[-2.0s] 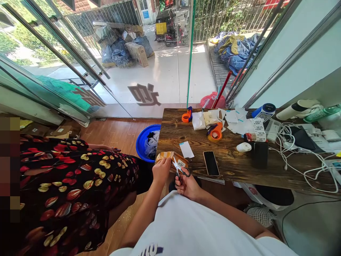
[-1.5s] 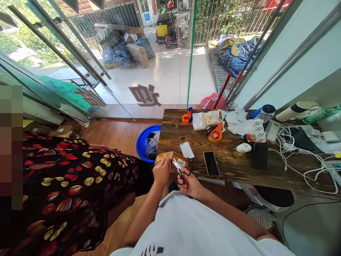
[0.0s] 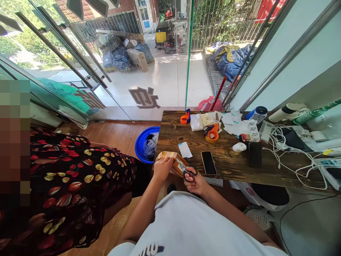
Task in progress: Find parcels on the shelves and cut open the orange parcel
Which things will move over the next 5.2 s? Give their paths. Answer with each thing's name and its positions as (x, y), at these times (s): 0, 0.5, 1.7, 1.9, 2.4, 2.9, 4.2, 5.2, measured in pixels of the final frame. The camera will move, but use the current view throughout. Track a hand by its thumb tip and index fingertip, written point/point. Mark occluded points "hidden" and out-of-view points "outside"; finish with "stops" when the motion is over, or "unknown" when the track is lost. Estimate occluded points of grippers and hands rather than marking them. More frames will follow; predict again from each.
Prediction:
black-handled scissors: (186, 171) (187, 175) (183, 174) (182, 174) (178, 178) (182, 176) (182, 166) (183, 169)
left hand: (173, 161)/(174, 159) (172, 164)/(173, 162) (170, 169)/(172, 165) (171, 172)/(174, 168) (171, 176)/(175, 173) (172, 177)/(175, 174) (167, 169)/(169, 167) (169, 170)/(169, 166)
right hand: (186, 168)/(189, 176) (187, 173)/(188, 183) (183, 171)/(184, 182) (182, 171)/(181, 181) (179, 173)/(176, 183) (181, 172)/(181, 180) (176, 173)/(182, 170) (178, 170)/(180, 173)

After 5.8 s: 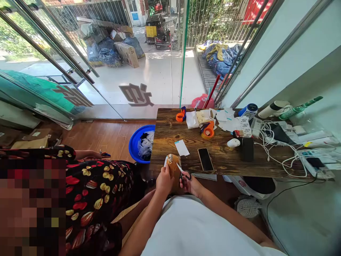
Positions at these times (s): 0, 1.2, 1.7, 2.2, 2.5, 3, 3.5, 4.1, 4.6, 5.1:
orange parcel: (173, 170) hidden (170, 163) (170, 163) (169, 166) (168, 162) (167, 160) (172, 158) (167, 156) (166, 159)
black-handled scissors: (184, 174) (172, 170) (175, 170) (176, 166) (181, 165) (193, 145) stops
right hand: (183, 172)/(182, 182) (174, 165)/(170, 175) (174, 166)/(174, 173) (174, 162)/(174, 169) (180, 161)/(182, 167) (188, 150)/(189, 147) (169, 164)/(175, 151) (179, 166)/(180, 155) (175, 164)/(171, 160) (176, 164)/(173, 158)

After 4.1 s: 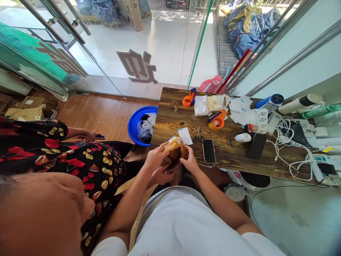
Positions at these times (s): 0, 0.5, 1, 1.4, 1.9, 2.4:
orange parcel: (175, 151) (171, 149) (168, 152) (169, 151) (169, 151) (174, 150)
left hand: (165, 154)/(169, 150) (160, 157)/(161, 161) (158, 158)/(160, 152) (158, 151)/(160, 149) (159, 155)/(160, 151) (176, 170)/(172, 177)
right hand: (181, 159)/(184, 146) (178, 156)/(174, 151) (178, 157)/(175, 149) (178, 156)/(175, 148) (179, 149)/(181, 145) (191, 143)/(193, 142)

